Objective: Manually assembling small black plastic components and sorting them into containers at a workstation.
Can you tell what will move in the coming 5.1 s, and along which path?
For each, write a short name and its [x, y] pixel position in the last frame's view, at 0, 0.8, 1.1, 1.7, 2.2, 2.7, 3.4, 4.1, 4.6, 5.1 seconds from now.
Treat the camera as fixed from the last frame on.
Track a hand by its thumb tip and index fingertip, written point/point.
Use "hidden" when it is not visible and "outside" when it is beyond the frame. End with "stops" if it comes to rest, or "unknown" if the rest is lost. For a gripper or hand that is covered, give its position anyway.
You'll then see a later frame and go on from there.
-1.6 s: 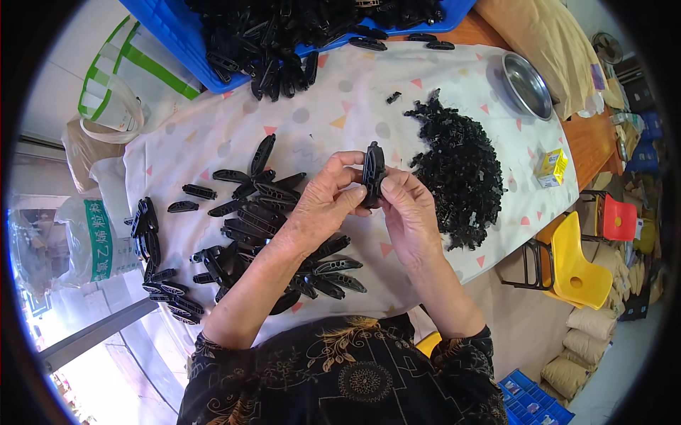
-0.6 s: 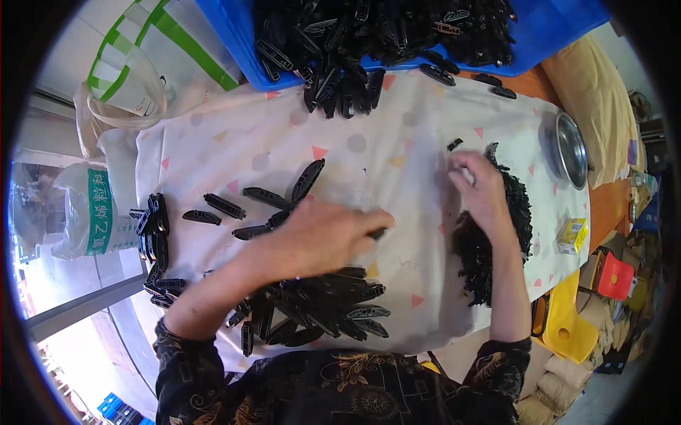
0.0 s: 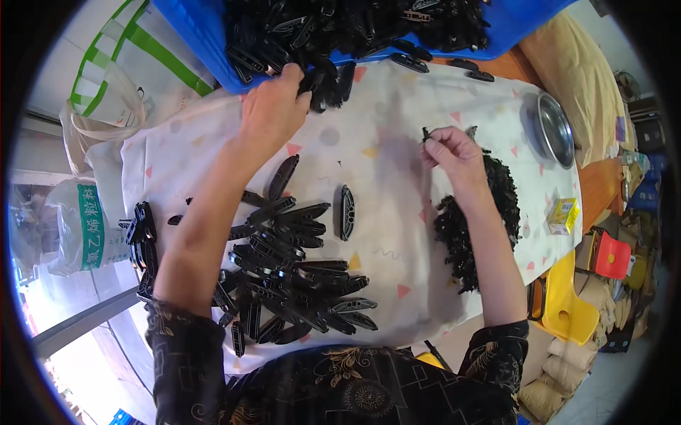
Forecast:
black oblong plastic clip: [309, 82] [404, 212] [399, 218] [392, 237] [382, 217] [387, 197] [346, 212] stops
black oblong plastic clip: hidden hidden hidden hidden hidden hidden hidden [363, 191] [375, 267] [367, 318]
small black plastic insert: [427, 135] [413, 224] [410, 229] hidden hidden hidden hidden hidden hidden hidden
small black plastic insert: hidden hidden hidden hidden hidden hidden hidden [392, 213] [389, 288] hidden
left hand: [305, 97]/[292, 86] [396, 225]/[394, 193] [396, 235]/[398, 196] [386, 241]/[398, 220] [378, 243]/[384, 210] [381, 222]/[386, 180] [325, 97]/[316, 81] [361, 223]/[354, 190] [371, 300]/[373, 265] [362, 322]/[368, 292]
right hand: [427, 145]/[427, 143] [415, 226]/[417, 226] [413, 233]/[414, 231] [415, 253]/[413, 250] [393, 230]/[399, 200] [385, 207]/[388, 190] [463, 164]/[464, 157] [395, 225]/[398, 217] [395, 297]/[396, 292] [390, 338]/[386, 341]

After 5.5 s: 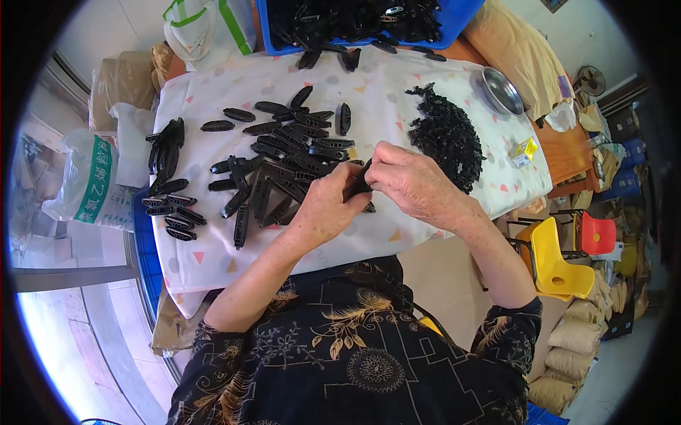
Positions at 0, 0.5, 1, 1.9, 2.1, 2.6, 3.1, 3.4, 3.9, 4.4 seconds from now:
black oblong plastic clip: [359, 181] [361, 168] [362, 164] hidden hidden hidden hidden hidden hidden hidden
pile of assembled black clips: [280, 161] [280, 161] [280, 161] [276, 160] [255, 157] [203, 177] [216, 166] [241, 168] [240, 184] [228, 187]
left hand: [366, 197]/[360, 174] [361, 189]/[350, 160] [362, 189]/[354, 152] [355, 174]/[346, 159] [333, 171]/[322, 156] [236, 186]/[218, 180] [171, 194]/[154, 187] [224, 113]/[212, 99] [148, 186]/[139, 185] [330, 213]/[330, 189]
right hand: [380, 187]/[379, 181] [369, 177]/[365, 149] [364, 172]/[359, 162] [287, 102]/[282, 87] [262, 108]/[260, 94] [228, 118]/[227, 110] [228, 117]/[228, 108] [232, 115]/[233, 105] [231, 112]/[230, 104] [216, 128]/[214, 117]

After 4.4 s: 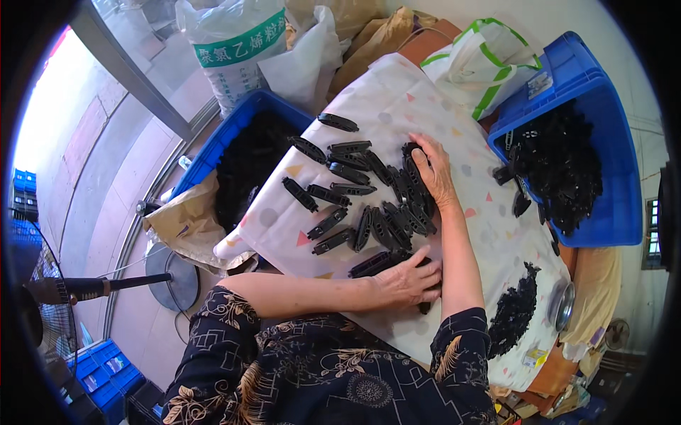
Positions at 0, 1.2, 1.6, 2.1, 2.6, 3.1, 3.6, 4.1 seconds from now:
black oblong plastic clip: hidden [419, 294] [419, 294] [420, 295] [291, 165] hidden hidden hidden
brown paper sack: [189, 221] [189, 221] [189, 221] [200, 226] [201, 224] [196, 224] [139, 209] [98, 178]
left hand: [420, 300]/[438, 287] [361, 259]/[375, 247] [282, 168]/[283, 163] [200, 244]/[191, 251] [222, 241]/[225, 250] [201, 256]/[207, 252] [114, 251]/[119, 241] unknown
right hand: [413, 151]/[414, 136] [386, 155]/[383, 147] [379, 159]/[376, 151] [425, 299]/[430, 281] [324, 173]/[330, 159] [323, 170]/[324, 169] [320, 170]/[321, 168] [313, 171]/[314, 169]

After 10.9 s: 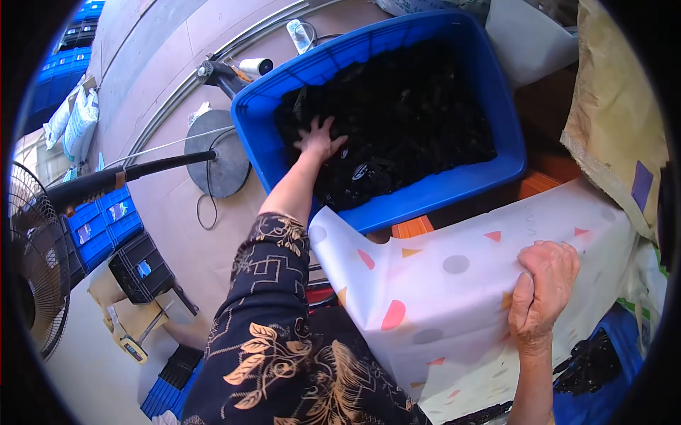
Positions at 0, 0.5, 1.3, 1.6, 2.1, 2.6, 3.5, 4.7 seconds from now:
heap of black plastic clip bodies: hidden hidden hidden hidden hidden hidden [589, 385] [574, 370]
left hand: [345, 143]/[336, 120] [365, 201]/[351, 173] [383, 194]/[393, 184] [299, 180]/[302, 169] [489, 350]/[504, 348] [467, 371]/[474, 374] [573, 371]/[592, 373] [598, 348]/[609, 322]
right hand: [523, 276]/[527, 260] [532, 258]/[531, 256] [529, 243]/[542, 238] [435, 302]/[457, 290] [447, 410]/[461, 422] [460, 404]/[474, 412] [538, 398]/[539, 399] [578, 359]/[583, 357]

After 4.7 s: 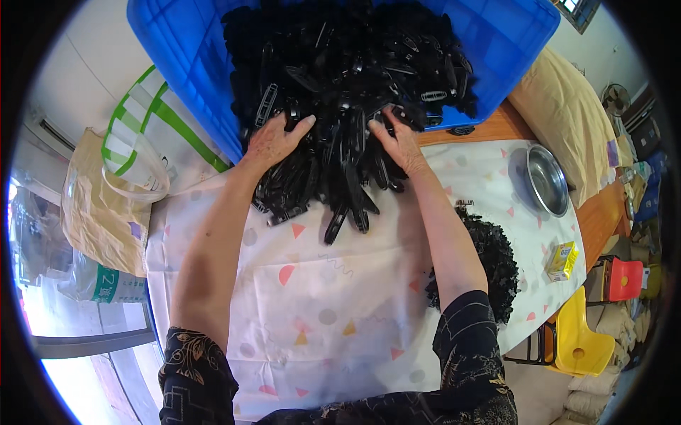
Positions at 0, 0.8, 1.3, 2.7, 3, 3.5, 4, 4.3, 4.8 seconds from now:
black oblong plastic clip: hidden hidden hidden [351, 337] [363, 358] [364, 355] [359, 353] [362, 353] [378, 367]
small black plastic insert: hidden hidden hidden hidden [437, 294] [407, 326] [364, 357] hidden hidden
heap of black plastic clip bodies: [330, 165] [295, 266] [293, 291] [286, 263] stops
left hand: [312, 121]/[294, 116] [274, 267]/[268, 247] [269, 310]/[267, 293] [338, 330]/[352, 325] [356, 362]/[366, 343] [366, 369]/[367, 340] [364, 367]/[353, 332] [367, 368]/[359, 338] [375, 377]/[380, 352]
right hand: [369, 126]/[379, 108] [307, 239]/[308, 211] [349, 304]/[353, 273] [454, 297]/[453, 296] [443, 297]/[444, 294] [407, 334]/[409, 331] [367, 364]/[367, 363] [366, 365]/[367, 352] [376, 377]/[377, 361]

